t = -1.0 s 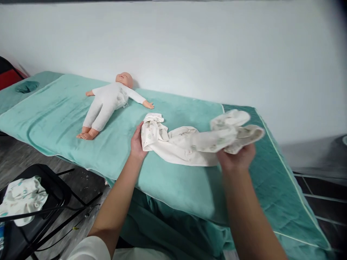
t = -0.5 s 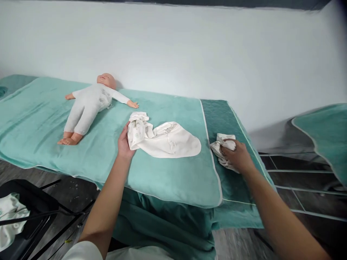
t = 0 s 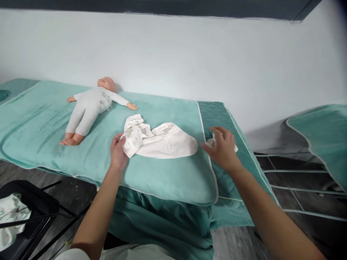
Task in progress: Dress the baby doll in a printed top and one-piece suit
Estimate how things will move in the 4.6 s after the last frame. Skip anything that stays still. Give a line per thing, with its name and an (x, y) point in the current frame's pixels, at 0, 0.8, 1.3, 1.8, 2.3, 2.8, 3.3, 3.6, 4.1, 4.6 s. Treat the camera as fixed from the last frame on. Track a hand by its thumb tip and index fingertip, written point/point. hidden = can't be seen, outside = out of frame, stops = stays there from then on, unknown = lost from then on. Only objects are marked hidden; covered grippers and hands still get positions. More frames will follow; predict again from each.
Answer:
white printed baby top: (160, 139) (160, 138) (164, 132) (162, 128) (157, 147) (154, 143) (156, 136) (157, 128) stops
left hand: (126, 137)/(123, 134) (137, 121)/(141, 118) (135, 96)/(142, 88) (118, 104)/(118, 100) (119, 125)/(115, 123) (143, 135)/(149, 133) (145, 123)/(142, 114) (148, 118)/(146, 108) (148, 114)/(144, 109) (145, 135)/(145, 136)
right hand: (202, 142)/(209, 129) (174, 123)/(171, 121) (169, 114)/(176, 117) (211, 112)/(199, 108) (200, 122)/(193, 121) (161, 135)/(160, 129) (162, 126)/(170, 117) (163, 119)/(171, 109) (163, 116)/(169, 110) (160, 135)/(160, 131)

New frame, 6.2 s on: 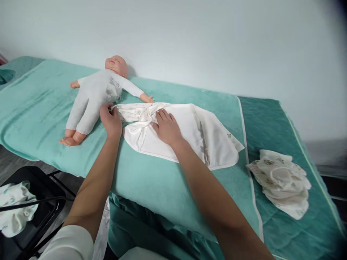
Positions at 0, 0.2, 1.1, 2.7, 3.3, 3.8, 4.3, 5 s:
left hand: (113, 110)/(113, 106) (114, 112)/(113, 104) (116, 118)/(121, 113) (131, 115)/(136, 112) (148, 132)/(143, 130) (164, 146)/(167, 144) (131, 139)/(133, 134) (151, 141)/(153, 138)
right hand: (153, 123)/(156, 113) (152, 121)/(156, 111) (148, 118)/(147, 110) (149, 115)/(150, 110) (162, 117)/(161, 109) (172, 113)/(173, 108) (154, 115)/(154, 108) (148, 117)/(148, 109)

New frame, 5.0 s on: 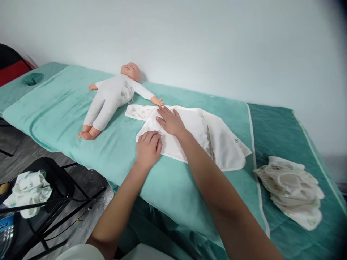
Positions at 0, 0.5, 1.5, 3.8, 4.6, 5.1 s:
baby doll: (115, 92) (115, 92) (115, 92) (156, 99) (187, 125) (196, 113)
white printed baby top: (191, 134) (186, 136) (186, 133) (179, 132) (179, 132) (160, 136)
left hand: (159, 139)/(161, 137) (163, 152)/(165, 150) (222, 131)/(218, 122) (141, 105)/(147, 105) (168, 122)/(170, 119) (159, 116)/(157, 114)
right hand: (158, 117)/(157, 110) (194, 131)/(189, 123) (269, 127)/(264, 124) (172, 72)/(179, 71) (180, 95)/(184, 90) (158, 107)/(162, 103)

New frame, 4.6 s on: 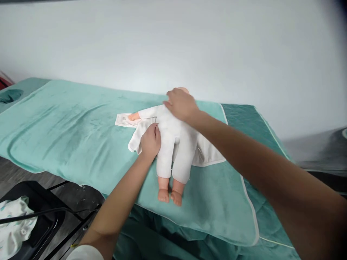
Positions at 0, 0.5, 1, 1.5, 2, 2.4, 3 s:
baby doll: (175, 128) (179, 116) (184, 119) (182, 120) (182, 121) (179, 128) (175, 126)
white printed baby top: (200, 147) (151, 141) (148, 139) (148, 139) (149, 138) (151, 135) (195, 145)
left hand: (157, 127)/(158, 124) (148, 123)/(146, 121) (139, 122)/(138, 120) (138, 117)/(138, 119) (141, 121)/(141, 123) (144, 118)/(141, 121) (164, 103)/(162, 106)
right hand: (164, 102)/(167, 98) (147, 115)/(150, 110) (146, 120)/(152, 118) (146, 121)/(152, 119) (153, 116)/(153, 112) (201, 118)/(202, 119) (193, 122)/(193, 113)

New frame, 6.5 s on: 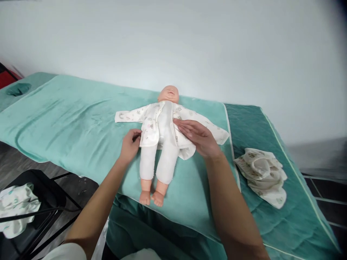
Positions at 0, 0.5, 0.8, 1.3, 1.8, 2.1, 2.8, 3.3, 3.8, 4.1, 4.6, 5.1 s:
left hand: (140, 135)/(142, 131) (145, 147)/(147, 143) (144, 148)/(146, 146) (142, 151)/(142, 142) (155, 143)/(158, 141) (159, 152)/(162, 152) (144, 136)/(148, 140) (143, 133)/(146, 136) (143, 131)/(144, 131) (147, 133)/(147, 136) (141, 128)/(141, 128) (153, 117)/(156, 121)
right hand: (186, 133)/(182, 123) (183, 151)/(189, 148) (186, 151)/(191, 154) (191, 155)/(193, 144) (175, 149)/(168, 139) (174, 149)/(167, 143) (180, 133)/(176, 129) (163, 110)/(164, 105) (172, 106)/(173, 103) (167, 113)/(168, 107) (193, 109)/(192, 110) (190, 121)/(191, 127)

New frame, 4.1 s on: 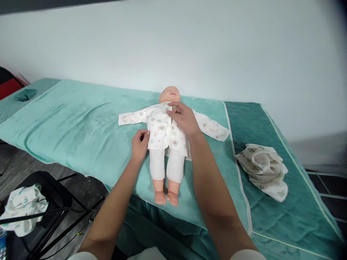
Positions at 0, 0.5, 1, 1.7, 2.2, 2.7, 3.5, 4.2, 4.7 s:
white printed baby top: (168, 127) (168, 126) (170, 125) (172, 121) stops
left hand: (149, 132)/(149, 135) (143, 127)/(143, 127) (155, 117)/(158, 120) (137, 112)/(142, 109) (125, 114)/(125, 109) (123, 114)/(118, 111) (151, 143)/(151, 136) (156, 140)/(157, 135) (140, 131)/(133, 126)
right hand: (168, 112)/(168, 107) (193, 108)/(192, 109) (190, 119)/(192, 126) (212, 121)/(210, 119) (233, 128)/(232, 121) (232, 125)/(242, 120) (191, 150)/(197, 139) (188, 145)/(186, 138) (206, 139)/(215, 133)

